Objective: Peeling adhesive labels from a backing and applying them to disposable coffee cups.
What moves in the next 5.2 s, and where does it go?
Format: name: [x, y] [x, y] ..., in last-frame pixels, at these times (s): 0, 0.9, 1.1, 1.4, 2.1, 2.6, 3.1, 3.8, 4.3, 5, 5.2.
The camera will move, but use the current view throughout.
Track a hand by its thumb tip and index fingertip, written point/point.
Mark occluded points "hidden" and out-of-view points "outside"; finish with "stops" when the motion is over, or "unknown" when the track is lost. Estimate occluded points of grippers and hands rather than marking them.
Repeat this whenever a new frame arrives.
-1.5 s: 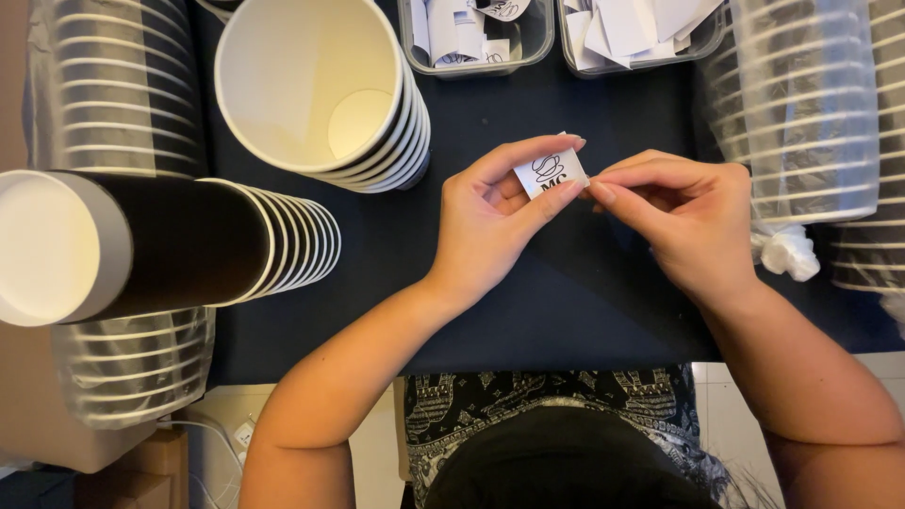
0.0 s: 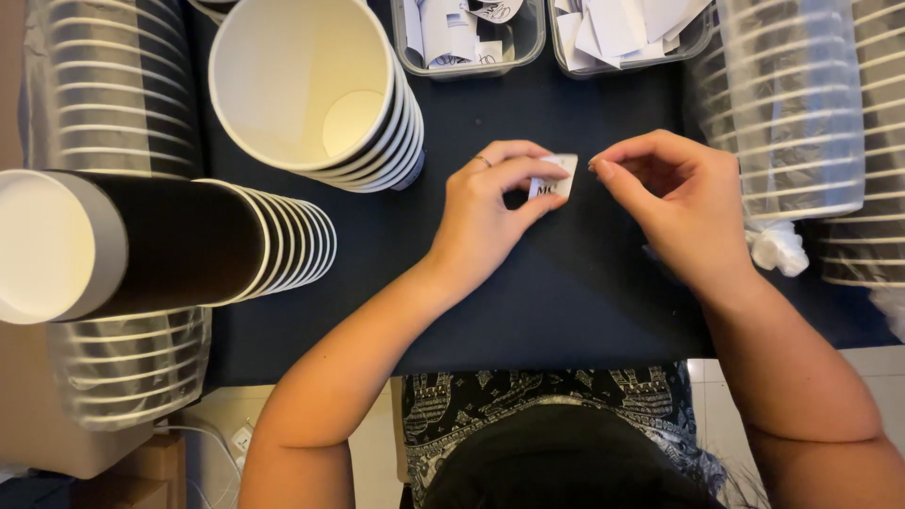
white MC logo label: [554, 175] [548, 159] [549, 158] [549, 159] [574, 184] [559, 141] [603, 221] [654, 392] outside [711, 211] [676, 205]
black paper coffee cup: [127, 243] [127, 243] [127, 243] [127, 243] [127, 243] [127, 243] [127, 243] [153, 243] [579, 228] [589, 168] [574, 179]
label backing paper: hidden hidden hidden hidden [594, 164] [643, 53] hidden hidden hidden hidden hidden
left hand: [560, 200]/[563, 174] [565, 187]/[563, 160] [566, 187]/[564, 161] [566, 187]/[564, 161] [565, 181]/[565, 177] [536, 180]/[531, 147] [514, 364]/[516, 322] [270, 247]/[90, 226] [230, 384]/[88, 374] [610, 216]/[582, 130] [588, 208]/[564, 134]
right hand: [599, 167]/[598, 165] [588, 190]/[583, 182] [589, 190]/[584, 183] [588, 190]/[584, 185] [590, 193]/[591, 193] [643, 71]/[656, 77] [611, 238]/[637, 221] [113, 356]/[26, 184] [522, 291]/outside [602, 261]/[735, 236] [711, 195]/[710, 191]

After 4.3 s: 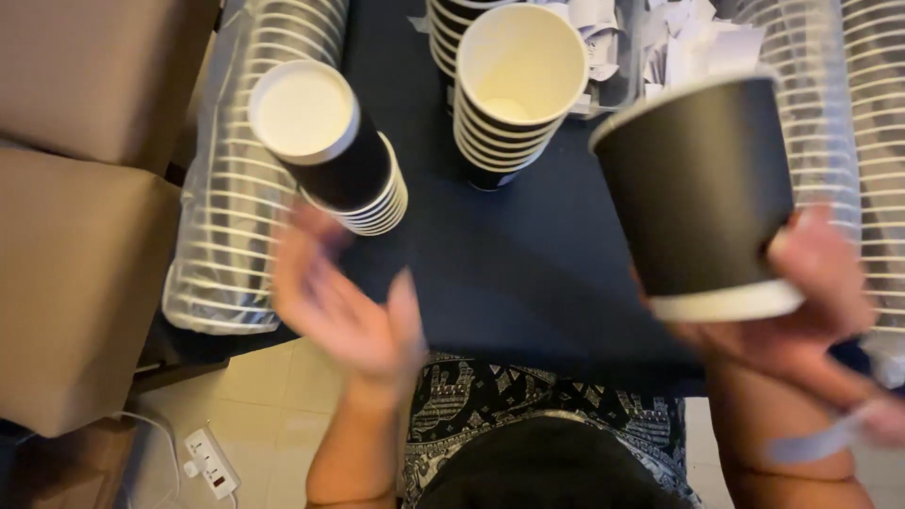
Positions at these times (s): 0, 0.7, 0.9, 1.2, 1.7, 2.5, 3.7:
white MC logo label: [817, 440] [769, 225] [733, 227] [676, 223] [666, 221] [660, 222] [643, 200]
black paper coffee cup: [703, 198] [658, 196] [640, 204] [642, 219] [643, 218] [640, 220] [628, 197]
left hand: [421, 266]/[325, 231] [685, 223]/[661, 164] [665, 217]/[642, 166] [647, 189]/[647, 182] [661, 209]/[651, 180] [629, 179]/[634, 164] [600, 164]/[595, 151]
right hand: [645, 244]/[853, 381] [674, 258]/[788, 242] [762, 221]/[759, 220] [688, 208]/[711, 226] [683, 205]/[707, 221] [649, 233]/[679, 248] [716, 211]/[713, 211]

